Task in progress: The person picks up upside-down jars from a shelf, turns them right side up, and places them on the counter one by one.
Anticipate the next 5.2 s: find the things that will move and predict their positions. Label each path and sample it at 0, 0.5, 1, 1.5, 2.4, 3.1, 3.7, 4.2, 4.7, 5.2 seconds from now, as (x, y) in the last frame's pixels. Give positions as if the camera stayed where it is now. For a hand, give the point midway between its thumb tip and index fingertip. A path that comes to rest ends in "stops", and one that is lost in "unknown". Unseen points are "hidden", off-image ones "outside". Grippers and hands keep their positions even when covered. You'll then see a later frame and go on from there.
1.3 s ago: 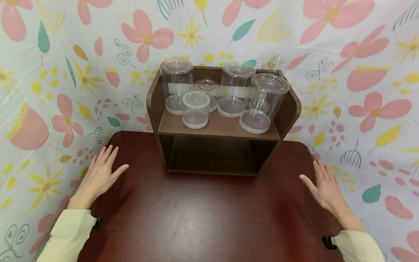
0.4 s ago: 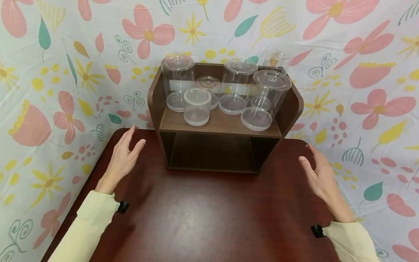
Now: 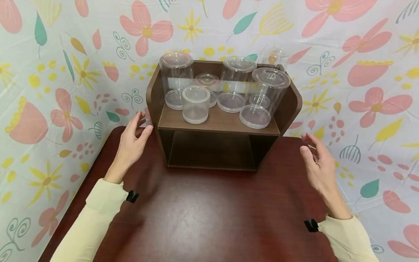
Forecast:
tall clear plastic jar: (263, 98) (263, 98) (263, 98) (263, 98) (263, 98) (263, 98) (263, 98) (263, 98) (268, 103) (272, 113)
left hand: (153, 118) (162, 113) (165, 113) (168, 117) stops
right hand: (311, 140) (311, 122) (308, 113) (297, 105) (286, 86) (277, 84) (279, 78) (281, 79) (289, 85) (296, 97)

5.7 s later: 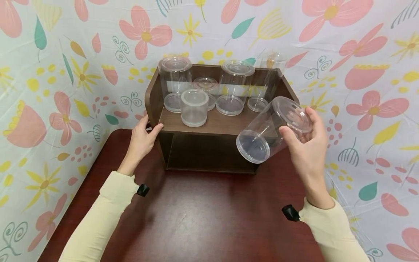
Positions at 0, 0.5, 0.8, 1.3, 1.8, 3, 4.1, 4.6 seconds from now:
tall clear plastic jar: (273, 130) (267, 145) (262, 151) (251, 162) (244, 167) (237, 172) (233, 172) (229, 172)
left hand: (166, 119) (166, 119) (166, 119) (166, 120) (159, 125) (170, 161) (210, 177) (214, 181)
right hand: (300, 117) (296, 134) (291, 142) (279, 154) (271, 161) (262, 165) (259, 165) (256, 166)

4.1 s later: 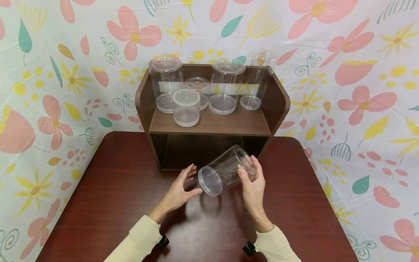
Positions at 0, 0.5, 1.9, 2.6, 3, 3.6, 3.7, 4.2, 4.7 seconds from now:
tall clear plastic jar: (227, 170) (223, 171) (209, 164) (202, 169) (199, 169) (199, 169) (200, 168) (204, 166) (208, 168)
left hand: (204, 177) (209, 180) (200, 172) (191, 168) (191, 166) (195, 162) (197, 161) (204, 157) (212, 157)
right hand: (252, 163) (250, 164) (258, 157) (283, 133) (278, 127) stops

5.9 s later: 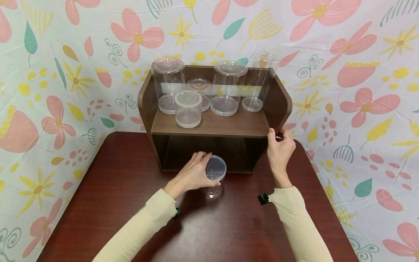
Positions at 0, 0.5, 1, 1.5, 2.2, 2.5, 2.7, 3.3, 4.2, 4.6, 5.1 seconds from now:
left hand: (222, 168) (225, 169) (225, 169) (211, 152) (187, 106) (188, 99) (190, 98) (198, 98) (203, 97) (201, 98) (193, 99)

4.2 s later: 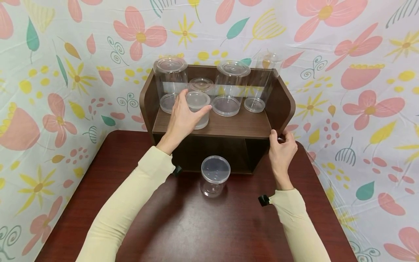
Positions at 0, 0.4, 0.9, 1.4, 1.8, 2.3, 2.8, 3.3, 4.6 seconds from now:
short frosted plastic jar: (197, 110) (196, 111) (191, 113) (188, 123) (186, 133) (191, 144) (199, 152) (209, 154) (224, 163)
left hand: (205, 97) (203, 98) (196, 99) (191, 109) (189, 120) (191, 132) (200, 140) (210, 143) (224, 152)
right hand: (282, 132) (282, 132) (281, 130) (280, 130) (280, 130) (280, 130) (282, 135) (282, 146) (241, 172)

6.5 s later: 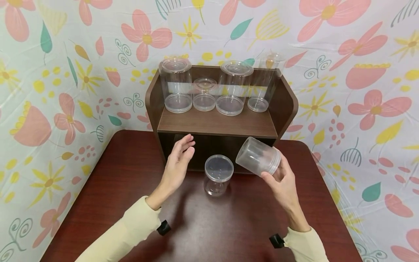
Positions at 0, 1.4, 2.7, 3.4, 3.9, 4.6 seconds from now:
short frosted plastic jar: (258, 157) (273, 152) (247, 173) (240, 179) stops
left hand: (199, 142) (163, 119) stops
right hand: (274, 161) (290, 151) (256, 169) (248, 175) (246, 177) (245, 179)

